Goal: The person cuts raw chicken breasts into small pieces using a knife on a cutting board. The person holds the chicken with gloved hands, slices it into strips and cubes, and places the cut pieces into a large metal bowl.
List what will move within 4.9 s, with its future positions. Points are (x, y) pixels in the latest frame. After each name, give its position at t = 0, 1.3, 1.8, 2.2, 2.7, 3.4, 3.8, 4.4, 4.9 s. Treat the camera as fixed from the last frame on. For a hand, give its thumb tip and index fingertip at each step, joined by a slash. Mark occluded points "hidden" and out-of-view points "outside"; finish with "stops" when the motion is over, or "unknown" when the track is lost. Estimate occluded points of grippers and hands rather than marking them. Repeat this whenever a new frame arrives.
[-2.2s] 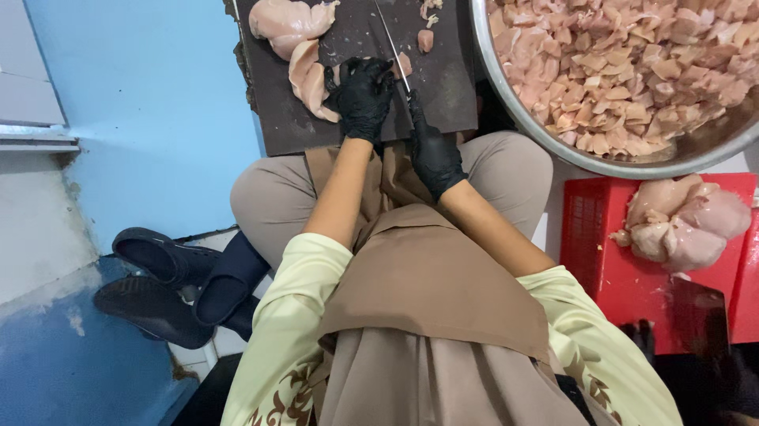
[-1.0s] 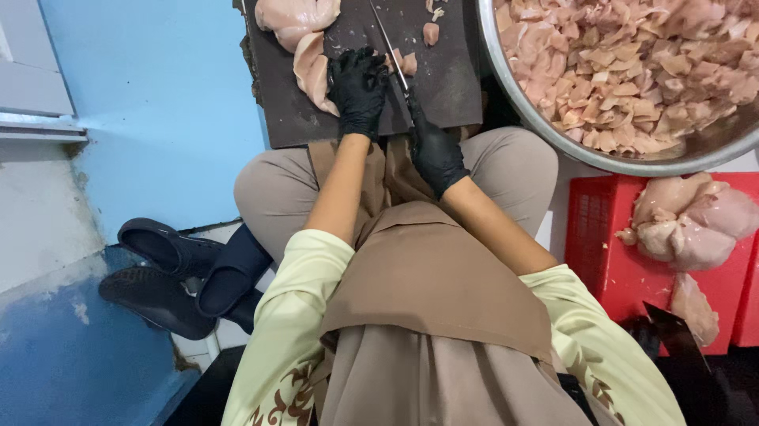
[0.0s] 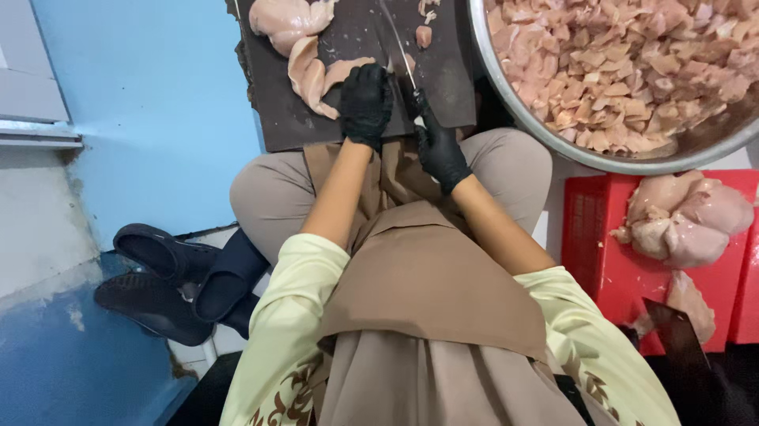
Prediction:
white-handled kitchen knife: (407, 69) (437, 55) (476, 55) (470, 54) (459, 60) (412, 59) (404, 61) (418, 85) (405, 70)
short raw chicken strip: (346, 69) (346, 69) (346, 69) (346, 69) (358, 78) (394, 61) (395, 64) (399, 68) (378, 87)
handful of chicken cubes: (410, 59) (410, 59) (419, 49) outside hidden hidden hidden hidden hidden
left hand: (388, 81)/(381, 67) (382, 45)/(379, 25) (427, 72)/(435, 45) (434, 55)/(430, 37) (349, 89)/(347, 76) (388, 73)/(382, 51) (390, 76)/(387, 54) (387, 74)/(387, 52) (372, 96)/(369, 73)
right hand: (418, 127)/(420, 99) (439, 105)/(448, 78) (463, 96)/(486, 66) (458, 99)/(478, 69) (449, 104)/(472, 71) (426, 126)/(428, 89) (422, 129)/(421, 90) (436, 157)/(433, 111) (418, 136)/(420, 98)

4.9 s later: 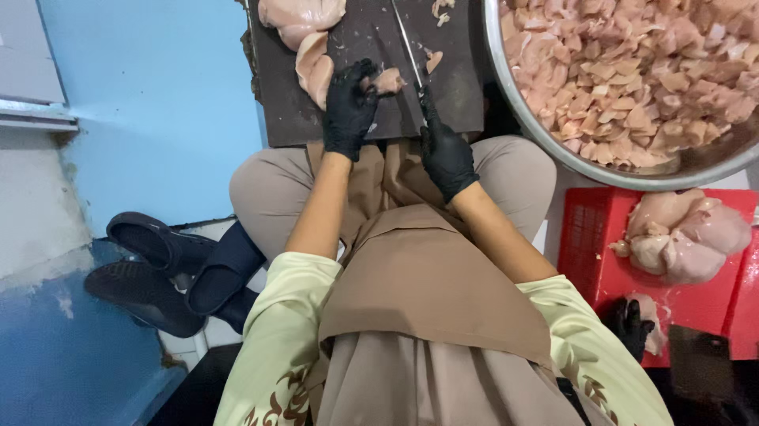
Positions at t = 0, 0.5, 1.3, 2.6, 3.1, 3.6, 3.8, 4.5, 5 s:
white-handled kitchen knife: (414, 65) (392, 75) (384, 52) (395, 81) (391, 73) (481, 61) (475, 53) (455, 60) (453, 59)
short raw chicken strip: (384, 82) (386, 80) (383, 74) (380, 80) (373, 67) hidden hidden hidden hidden
curled raw chicken strip: (318, 80) (318, 80) (318, 80) (318, 80) (318, 80) (318, 80) (318, 80) (351, 72) (375, 65)
flat raw chicken strip: (310, 50) (310, 50) (310, 50) (310, 50) (310, 50) (310, 50) (310, 50) (338, 40) (363, 32)
handful of chicken cubes: hidden hidden hidden (412, 66) (412, 66) (434, 52) (410, 44) hidden hidden
left hand: (378, 91)/(376, 66) (385, 92)/(382, 76) (383, 87)/(377, 62) (381, 88)/(380, 75) (372, 69)/(364, 67) (444, 74)/(448, 50) (429, 55)/(430, 42) (353, 51)/(331, 23) (370, 57)/(368, 42)
right hand: (423, 133)/(427, 94) (419, 154)/(414, 109) (406, 116)/(401, 75) (418, 148)/(416, 111) (418, 137)/(409, 97) (473, 99)/(494, 68) (469, 96)/(484, 78) (453, 102)/(469, 70) (450, 106)/(464, 74)

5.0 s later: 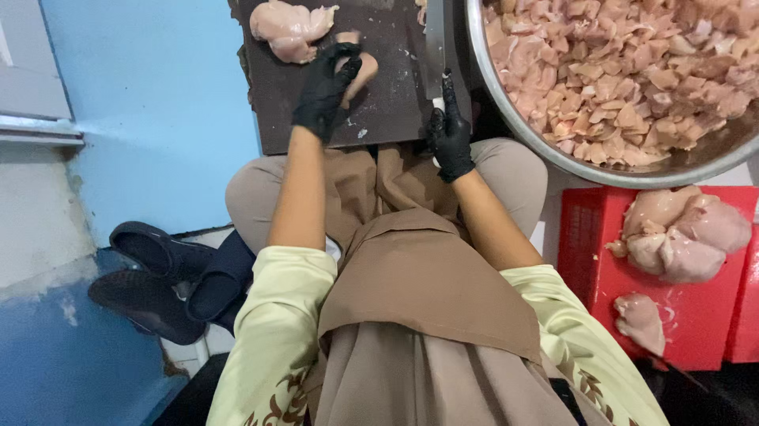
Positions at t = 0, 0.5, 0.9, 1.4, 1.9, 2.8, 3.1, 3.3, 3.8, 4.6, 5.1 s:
white-handled kitchen knife: (435, 65) (433, 66) (420, 61) (399, 80) (391, 72) (383, 76) (383, 69) (379, 60) (399, 72) (378, 65) (399, 78)
curled raw chicken strip: (361, 73) (352, 87) (384, 79) (385, 78) (387, 81) (378, 84) (379, 82) (377, 83) (385, 80) (377, 84) (370, 80)
flat raw chicken strip: (345, 41) (312, 58) stops
left hand: (355, 66)/(352, 51) (343, 87)/(332, 83) (382, 91)/(380, 66) (386, 87)/(380, 67) (385, 90)/(379, 69) (381, 90)/(370, 72) (381, 91)/(371, 73) (382, 92)/(375, 72) (384, 93)/(373, 61) (375, 92)/(373, 75) (348, 89)/(347, 71)
right hand: (434, 110)/(447, 79) (432, 112)/(446, 78) (425, 121)/(431, 87) (418, 150)/(419, 116) (411, 137)/(407, 94) (406, 142)/(400, 103) (404, 129)/(400, 91) (388, 111)/(390, 79) (413, 124)/(413, 86) (400, 126)/(398, 89) (417, 136)/(414, 99)

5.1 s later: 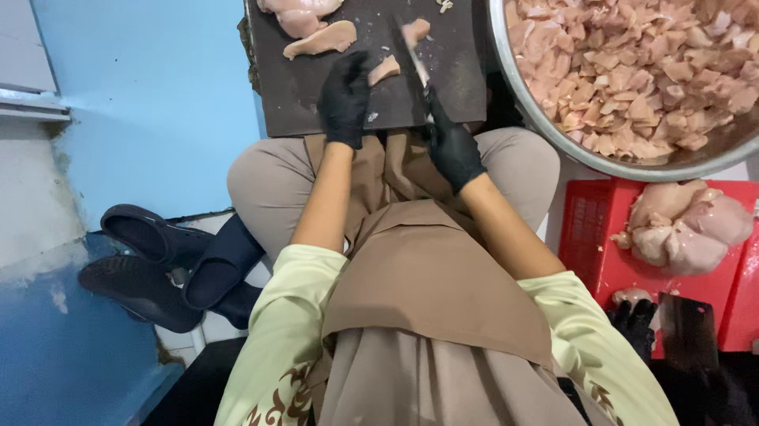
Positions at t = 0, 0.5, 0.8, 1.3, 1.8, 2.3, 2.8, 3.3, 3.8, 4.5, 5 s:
white-handled kitchen knife: (416, 69) (391, 71) (385, 62) (410, 77) (397, 68) (383, 48) (461, 55) (473, 44) (470, 55) (470, 49) (452, 55)
flat raw chicken strip: (321, 40) (321, 40) (321, 40) (321, 40) (321, 40) (321, 40) (321, 40) (321, 40) (321, 40) (344, 41) (391, 80)
handful of chicken cubes: (416, 35) (416, 35) (416, 35) (416, 35) (416, 35) (416, 35) (422, 37) (421, 51) hidden hidden hidden
left hand: (362, 78)/(361, 59) (379, 85)/(374, 72) (381, 84)/(378, 73) (386, 89)/(380, 78) (382, 83)/(380, 67) (387, 81)/(380, 67) (420, 45)/(402, 14) (427, 66)/(421, 56) outside (347, 49)/(336, 30) (375, 99)/(378, 71)
right hand: (431, 129)/(431, 90) (414, 142)/(410, 100) (408, 127)/(404, 85) (427, 137)/(422, 101) (414, 133)/(414, 93) (403, 114)/(401, 72) (461, 101)/(476, 67) (467, 89)/(485, 58) (464, 91)/(480, 56) (466, 93)/(482, 62) (452, 104)/(463, 75)

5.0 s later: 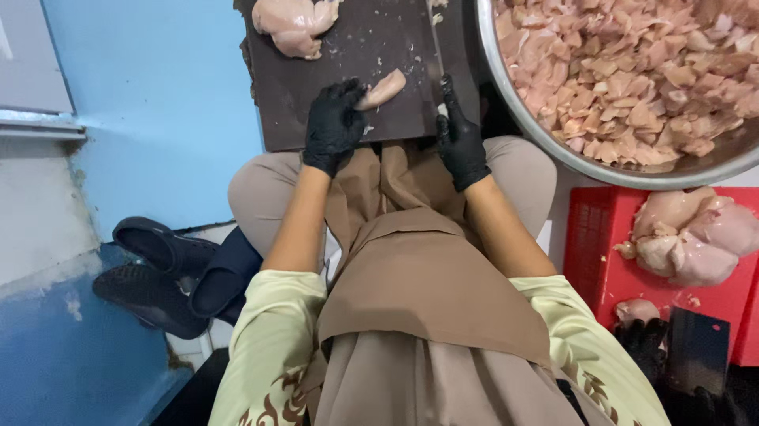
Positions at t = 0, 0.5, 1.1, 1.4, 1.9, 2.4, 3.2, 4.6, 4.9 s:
white-handled kitchen knife: (436, 65) (390, 80) (399, 88) (394, 63) (374, 63) (394, 80) (386, 70) (376, 77) (378, 82)
left hand: (364, 110)/(365, 83) (383, 98)/(379, 79) (380, 95)/(378, 77) (371, 94)/(365, 82) (374, 97)/(373, 84) (378, 93)/(371, 77) (377, 83)/(373, 71) (370, 92)/(370, 78) (374, 91)/(367, 78)
right hand: (439, 113)/(448, 85) (419, 145)/(412, 110) (425, 149)/(419, 111) (413, 126)/(406, 89) (397, 129)/(392, 87) (416, 142)/(407, 102) (407, 137)/(405, 99) (399, 137)/(393, 95) (403, 142)/(398, 103)

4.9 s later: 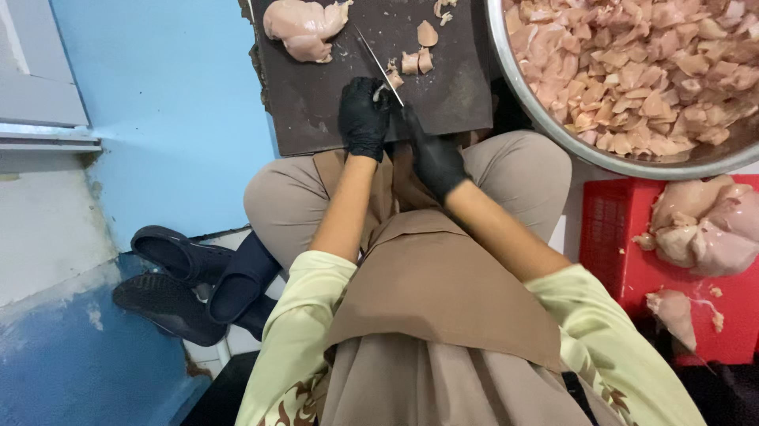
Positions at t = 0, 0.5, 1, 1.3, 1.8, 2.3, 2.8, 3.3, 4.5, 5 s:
white-handled kitchen knife: (390, 85) (445, 73) (482, 44) (466, 46) (462, 56) (460, 55) (458, 55) (381, 80) (365, 61) (389, 82)
large raw chicken breast piece: (305, 27) (305, 27) (305, 27) (305, 27) (305, 27) (313, 29) (373, 54) (379, 52) (383, 49) (392, 48)
handful of chicken cubes: (416, 57) (416, 57) (420, 50) (369, 69) hidden hidden hidden hidden hidden hidden
left hand: (386, 95)/(379, 82) (378, 73)/(373, 54) (429, 67)/(430, 49) (367, 49)/(370, 40) outside (325, 37)/(301, 17) (344, 75)/(345, 66) (354, 78)/(342, 56) (368, 80)/(354, 57) (360, 79)/(358, 64)
right hand: (416, 144)/(410, 106) (452, 121)/(460, 88) (476, 88)/(494, 56) (467, 92)/(481, 60) (461, 100)/(476, 64) (458, 100)/(473, 64) (457, 99)/(471, 62) (410, 144)/(403, 105) (394, 117)/(382, 74) (411, 130)/(406, 93)

